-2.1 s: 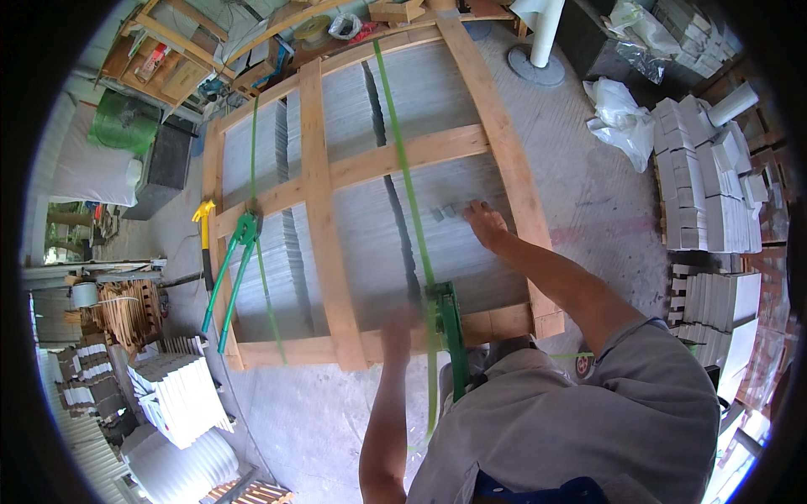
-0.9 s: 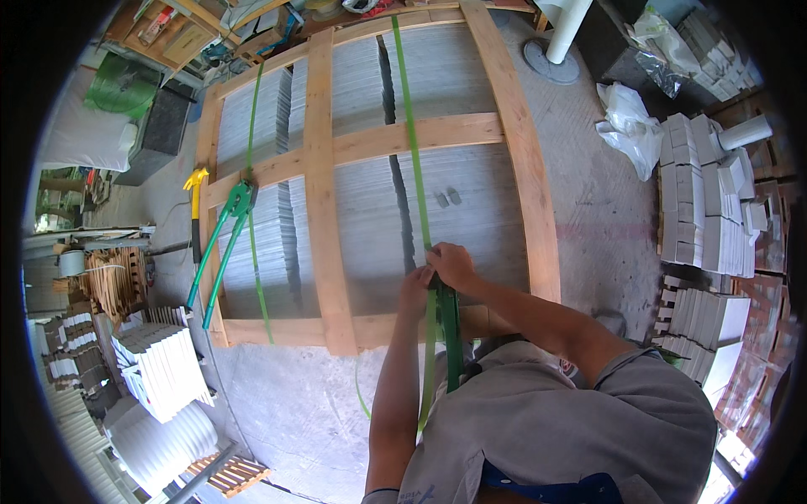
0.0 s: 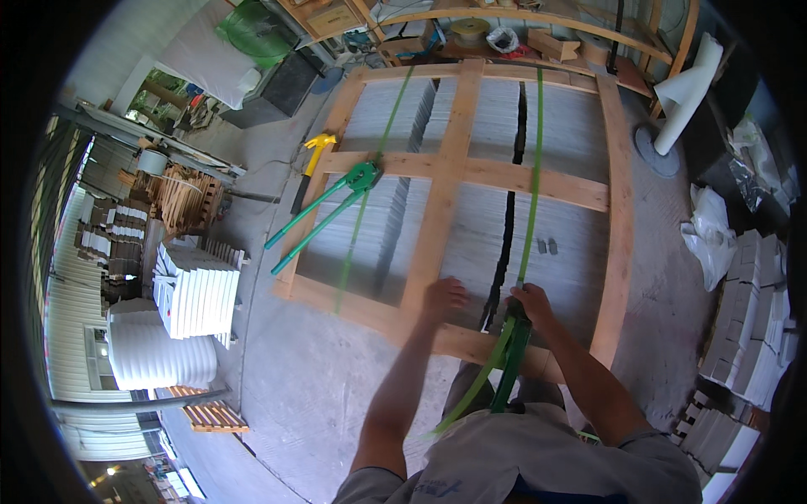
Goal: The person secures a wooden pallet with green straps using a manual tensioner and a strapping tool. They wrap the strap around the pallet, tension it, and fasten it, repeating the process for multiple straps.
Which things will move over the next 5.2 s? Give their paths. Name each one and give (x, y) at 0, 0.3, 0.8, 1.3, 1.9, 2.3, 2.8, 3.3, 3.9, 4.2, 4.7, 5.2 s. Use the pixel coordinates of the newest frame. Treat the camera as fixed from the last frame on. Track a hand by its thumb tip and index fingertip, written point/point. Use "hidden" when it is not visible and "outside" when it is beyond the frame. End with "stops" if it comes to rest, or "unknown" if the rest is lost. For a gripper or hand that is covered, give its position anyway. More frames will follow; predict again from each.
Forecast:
green long-handled strap crimper: (349, 189) (349, 189) (356, 191) (405, 215) (540, 278) (533, 279) (531, 281) (538, 287) (554, 312) (546, 311) (566, 317) (568, 342)
left hand: (449, 283)/(459, 285) (355, 245)/(355, 240) (318, 230)/(325, 230) (338, 192)/(345, 217) (404, 205)/(417, 232) (414, 209)/(425, 234) (386, 219)/(398, 234) (283, 197)/(308, 206) (272, 200)/(298, 212) (275, 202)/(298, 210) (265, 204)/(280, 216) (259, 271)/(284, 284)
right hand: (514, 289)/(513, 297) (538, 289)/(534, 294) (577, 324)/(573, 325) (511, 252)/(519, 234) (628, 240)/(620, 257) (616, 265)/(604, 280) (646, 291)/(635, 292) (724, 295)/(714, 310) (758, 303)/(744, 301) (759, 308)/(734, 315) (752, 319)/(734, 323) (691, 358)/(689, 364)

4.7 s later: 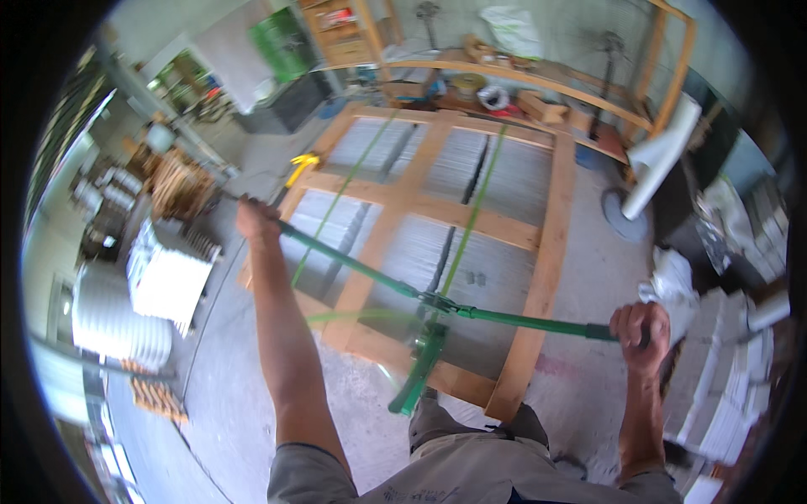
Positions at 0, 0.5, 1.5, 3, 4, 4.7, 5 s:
green long-handled strap crimper: (439, 304) (434, 312) (430, 311) (530, 237) (523, 230) stops
left hand: (245, 189)/(253, 200) (227, 225)/(240, 237) (239, 221)/(248, 229) (554, 346)/(552, 343) (433, 429)/(435, 434) (405, 380)/(409, 382) (405, 378)/(415, 384)
right hand: (654, 326)/(635, 334) (538, 334)/(546, 347) (504, 318)/(494, 309) (561, 328)/(564, 335) (500, 364)/(507, 372) (419, 375)/(420, 376) (416, 374)/(416, 377)

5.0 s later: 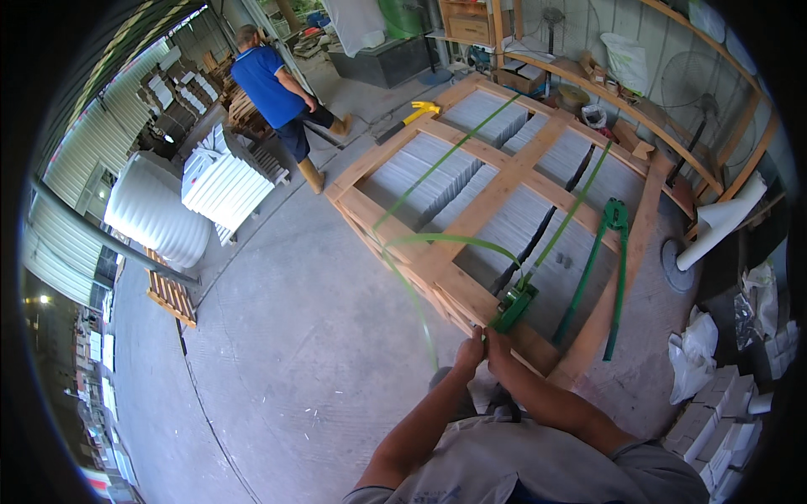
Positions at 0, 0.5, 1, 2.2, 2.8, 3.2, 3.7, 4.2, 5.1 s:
green strap tensioner: (511, 309) (513, 313) (518, 316) (529, 324) (478, 328) (478, 341) (468, 354) (475, 337) (443, 249)
length of green plastic strap: (422, 238) (422, 238) (422, 238) (422, 238) (464, 392) (500, 397) (382, 367) (409, 312) (365, 322)
left hand: (479, 330)/(481, 341) (487, 339)/(489, 346) (495, 350)/(494, 356) (509, 352)/(518, 365) (459, 363)/(451, 362) (444, 369)/(442, 363) (459, 302)/(461, 309) (462, 346)/(457, 335) (360, 283)/(367, 294)
right hand: (483, 332)/(480, 336) (490, 330)/(489, 339) (499, 339)/(497, 351) (517, 358)/(516, 362) (480, 360)/(481, 370) (495, 362)/(495, 370) (487, 380)/(488, 392) (489, 368)/(492, 377) (454, 270)/(455, 276)

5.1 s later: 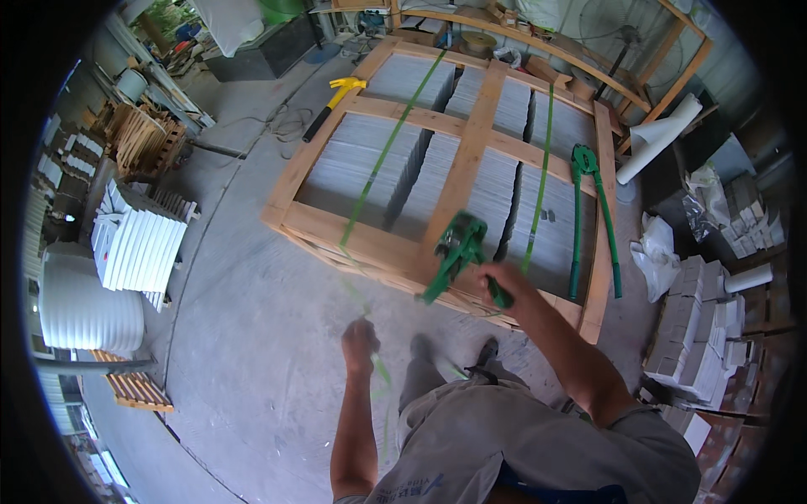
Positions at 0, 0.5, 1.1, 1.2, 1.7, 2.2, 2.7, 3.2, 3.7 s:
green strap tensioner: (459, 252) (434, 235) stops
length of green plastic strap: (376, 353) (355, 358) (417, 347) (434, 350) (472, 411) (458, 416) (396, 430) (359, 389) (319, 397)
left hand: (359, 317)/(371, 326) (393, 346)/(403, 346) (437, 361)/(437, 374) (443, 359)/(443, 376) (477, 436)/(473, 433) (459, 443)/(463, 442) (402, 433)/(405, 435) (349, 369)/(362, 361) (303, 372)/(318, 373)
right hand: (477, 270)/(482, 277) (439, 215)/(441, 228) (434, 354)/(434, 349) (447, 357)/(449, 353) (488, 413)/(478, 413) (500, 421)/(483, 420) (420, 416)/(424, 409) (372, 436)/(367, 438) (326, 434)/(329, 429)

